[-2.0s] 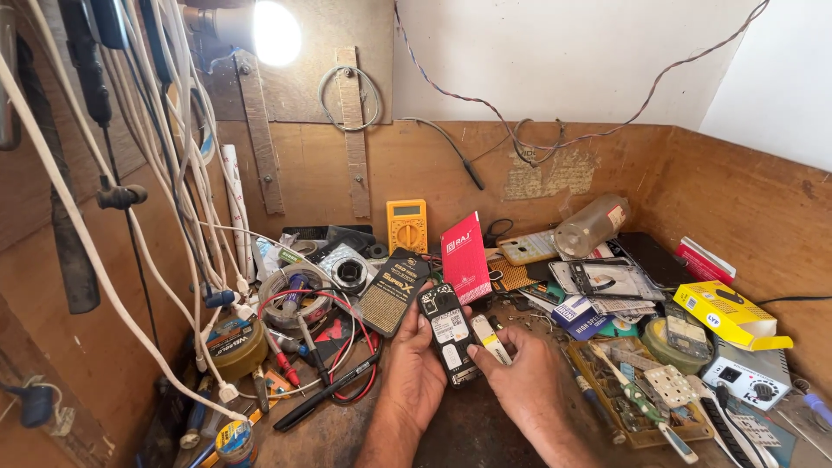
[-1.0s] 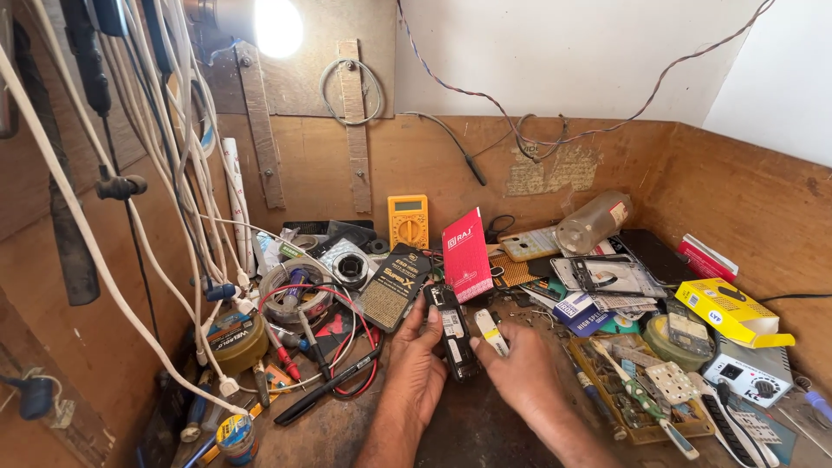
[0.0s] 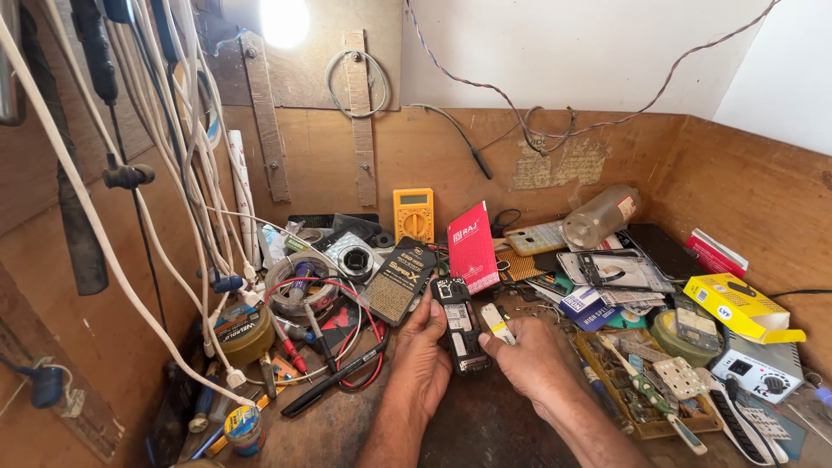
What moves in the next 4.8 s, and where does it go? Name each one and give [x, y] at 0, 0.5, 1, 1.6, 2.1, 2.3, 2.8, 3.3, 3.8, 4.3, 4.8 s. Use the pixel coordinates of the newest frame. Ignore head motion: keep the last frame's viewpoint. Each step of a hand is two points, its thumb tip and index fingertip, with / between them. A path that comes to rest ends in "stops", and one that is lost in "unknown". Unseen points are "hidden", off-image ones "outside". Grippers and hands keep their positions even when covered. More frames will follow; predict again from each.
phone circuit board with white labels: [460, 325] [472, 346] [457, 321] [460, 335] [452, 338] [452, 338] [458, 341] [452, 335] [453, 339] [459, 344] [473, 348]
black phone rear frame: [459, 320] [476, 339] [464, 324] [464, 339] [455, 341] [456, 342] [464, 345] [453, 337] [457, 329] [549, 303] [546, 301]
yellow and white utility knife: [498, 325] [519, 309] [505, 335] [482, 304] [476, 304] [474, 304] [468, 304] [474, 348] [488, 324] [573, 313] [572, 318]
left hand: [437, 304]/[439, 281] [452, 299]/[480, 316] [402, 292]/[430, 288] [411, 299]/[431, 293] [409, 304]/[427, 296] [411, 305]/[428, 296] [407, 302]/[431, 295] [409, 302]/[431, 293] [393, 303]/[429, 295] [383, 301]/[428, 298] [453, 323]/[437, 307]
right hand: [481, 339]/[491, 344] [499, 312]/[507, 330] [487, 342]/[493, 356] [469, 306]/[471, 294] [463, 320]/[457, 303] [463, 319]/[461, 306] [463, 305]/[464, 303] [452, 363]/[469, 344] [471, 338]/[488, 332] [563, 327]/[588, 326] [564, 328]/[588, 319]

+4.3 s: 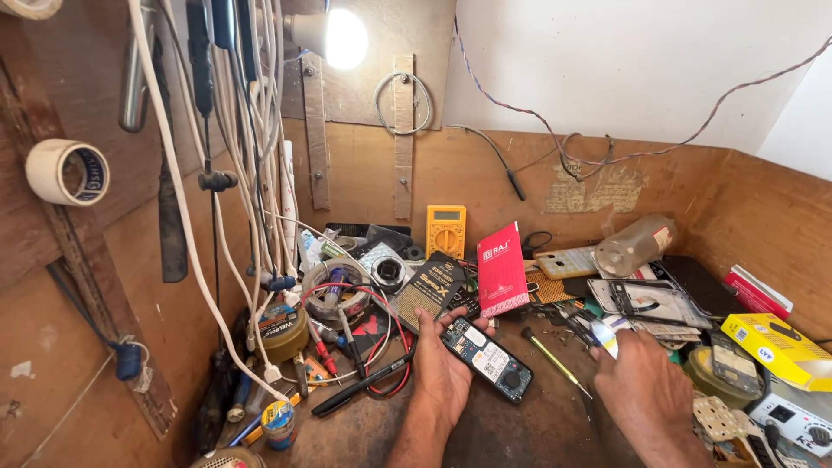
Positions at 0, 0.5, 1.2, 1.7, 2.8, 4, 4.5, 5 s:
phone circuit board with white labels: [487, 360] [501, 365] [524, 333] [534, 326] [535, 325] [526, 339] [485, 323] [486, 324]
black phone rear frame: [582, 326] [581, 324] [640, 360] stops
yellow and white utility knife: [606, 339] [605, 344] [574, 339] [589, 344] [588, 348] hidden [548, 336] [536, 355]
left hand: [415, 311]/[459, 311] [483, 338]/[467, 322] [475, 330]/[491, 326] [491, 356]/[491, 331] [495, 353]/[493, 332] [491, 325]/[515, 347] [474, 329]/[489, 317] [479, 333]/[486, 319]
right hand: [595, 352]/[621, 353] [595, 354]/[621, 347] [542, 332]/[551, 341] [552, 332]/[559, 337] [549, 334]/[555, 330] [552, 334]/[549, 334] [548, 329]/[540, 322] [522, 351]/[526, 333]

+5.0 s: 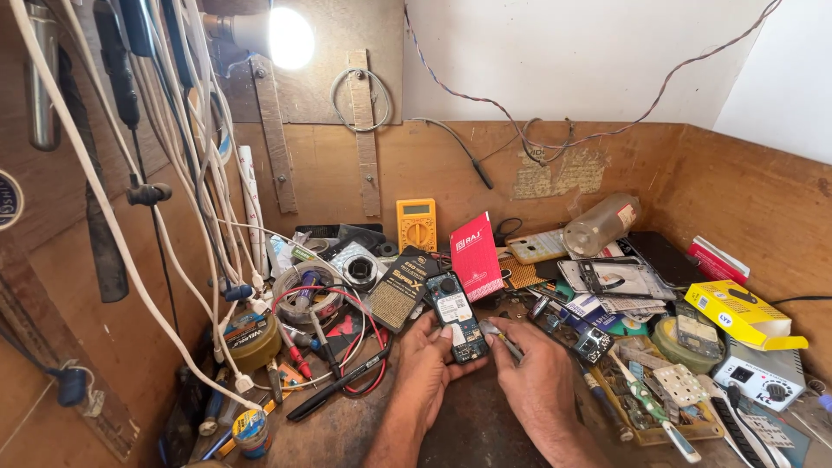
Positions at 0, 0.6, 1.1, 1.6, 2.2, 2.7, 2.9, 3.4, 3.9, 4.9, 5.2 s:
phone circuit board with white labels: [456, 316] [458, 317] [459, 317] [459, 324] [467, 329] [467, 322] [465, 321] [459, 326] [445, 332] [451, 319] [449, 317]
yellow and white utility knife: [506, 342] [503, 342] [496, 340] [488, 338] [489, 335] [494, 332] [491, 335] [504, 347] [522, 338] [509, 347] [510, 348]
left hand: [450, 326]/[456, 311] [450, 326]/[454, 307] [448, 327]/[461, 305] [446, 333]/[458, 307] [449, 337]/[461, 310] [461, 325]/[448, 303] [463, 318]/[456, 301] [453, 314]/[477, 314] [432, 315]/[454, 312] [475, 320]/[435, 299] [473, 316]/[429, 302]
right hand: [492, 339]/[495, 321] [492, 341]/[495, 323] [494, 340]/[490, 328] [487, 339]/[483, 333] [484, 337]/[482, 341] [487, 337]/[484, 336] [479, 339]/[478, 336] [469, 345]/[473, 327] [506, 337]/[508, 312] [478, 348]/[480, 323] [478, 346]/[490, 325]

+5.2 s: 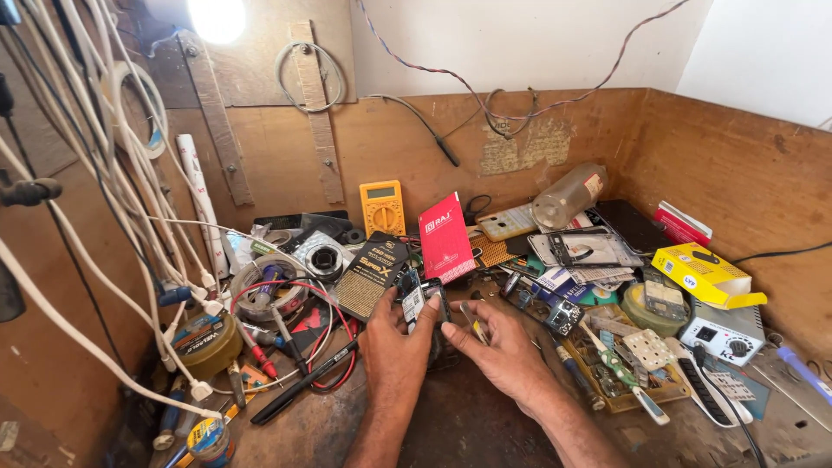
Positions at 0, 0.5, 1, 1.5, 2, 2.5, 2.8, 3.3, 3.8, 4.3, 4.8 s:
phone circuit board with white labels: [413, 302] [415, 300] [404, 296] [435, 312] [446, 313] [466, 304] [471, 303] [470, 302] [470, 302] [469, 302] [478, 304]
phone front housing with keypad: [437, 319] [443, 328] [482, 284] [513, 282] [490, 279] stops
yellow and white utility knife: [477, 328] [478, 329] [513, 289] [553, 245] [502, 297] [536, 299] [539, 300] [534, 306] [535, 308] [534, 310] [545, 305]
left hand: [436, 299]/[392, 288] [434, 302]/[394, 291] [419, 303]/[388, 291] [449, 327]/[421, 287] [455, 335]/[421, 268] [404, 303]/[418, 305] [421, 320]/[427, 314] [425, 327]/[428, 315] [427, 326]/[427, 315] [426, 326]/[428, 314] [436, 318]/[436, 294]
right hand: [444, 329]/[458, 306] [448, 342]/[453, 312] [495, 309]/[504, 283] [531, 287]/[540, 266] [466, 297]/[471, 301] [499, 287]/[505, 288] [502, 288]/[511, 286] [498, 291]/[509, 282] [497, 293]/[506, 283] [498, 292]/[505, 284] [509, 291]/[510, 293]

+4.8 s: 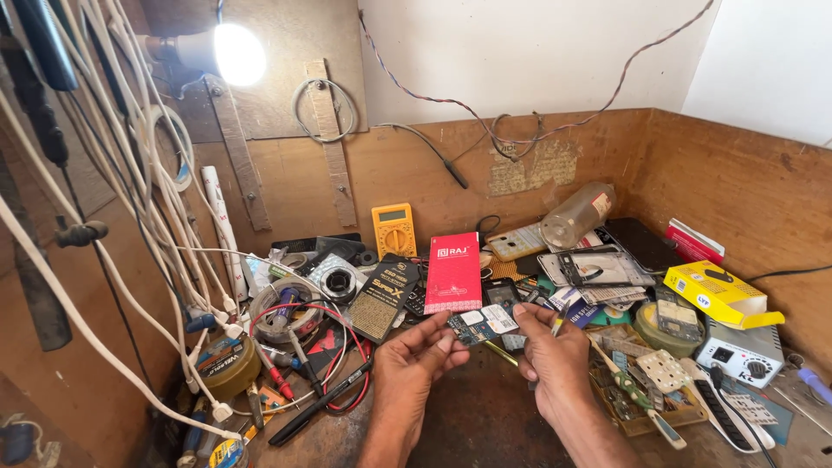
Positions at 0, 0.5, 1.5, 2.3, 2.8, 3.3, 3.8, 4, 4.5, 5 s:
phone circuit board with white labels: [491, 324] [488, 325] [484, 358] [431, 335] [437, 340] [449, 372] [426, 369] stops
yellow and white utility knife: [558, 324] [554, 323] [531, 324] [507, 335] [513, 335] [501, 344] [508, 339] [498, 336] [474, 327] [498, 341]
flat red RAJ box: [454, 273] [454, 273] [454, 273] [454, 273] [454, 273] [454, 273] [454, 273] [454, 273] [451, 272] [434, 277]
left hand: [450, 338]/[449, 314] [453, 336]/[453, 315] [479, 364]/[483, 367] [442, 338]/[438, 340] [416, 320]/[418, 360] [456, 394]/[450, 332] [441, 391]/[421, 358] [435, 387]/[414, 363] [428, 382]/[411, 370] [425, 387]/[410, 354]
right hand: [521, 311]/[522, 312] [517, 312]/[516, 314] [498, 318]/[493, 310] [474, 338]/[465, 335] [478, 337]/[470, 326] [469, 357]/[462, 343] [466, 336]/[473, 329] [493, 315]/[487, 315] [485, 329]/[475, 307] [514, 321]/[514, 306]

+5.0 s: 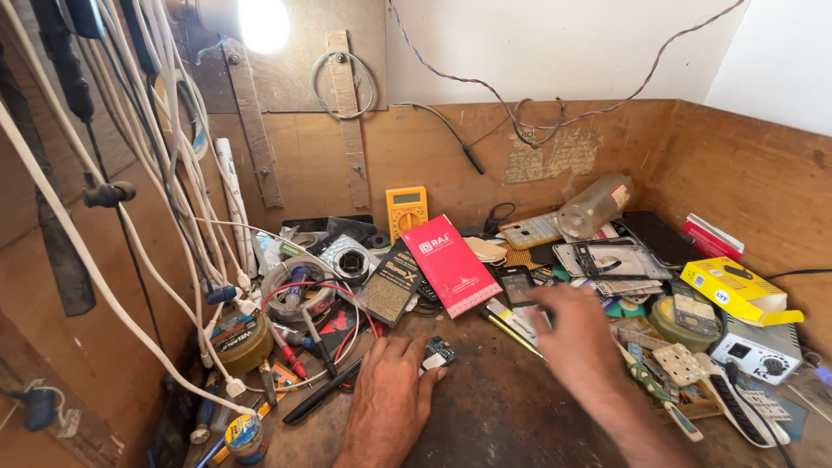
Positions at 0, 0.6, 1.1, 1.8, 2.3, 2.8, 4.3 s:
blue-handled hand tool: [600, 380] [600, 380] [600, 380] [593, 372] [695, 369] [584, 394] [494, 352]
left hand: [437, 373]/[423, 339] [434, 374]/[426, 328] [435, 373]/[426, 327] [428, 361]/[426, 326] [430, 355]/[431, 326] [421, 389]/[420, 351] [273, 445]/[250, 395]
right hand: [528, 311]/[529, 296] [588, 349]/[590, 345] [579, 381]/[611, 381] [587, 396]/[621, 403] [709, 365]/[713, 347] [614, 389]/[601, 392] [496, 353]/[491, 348]

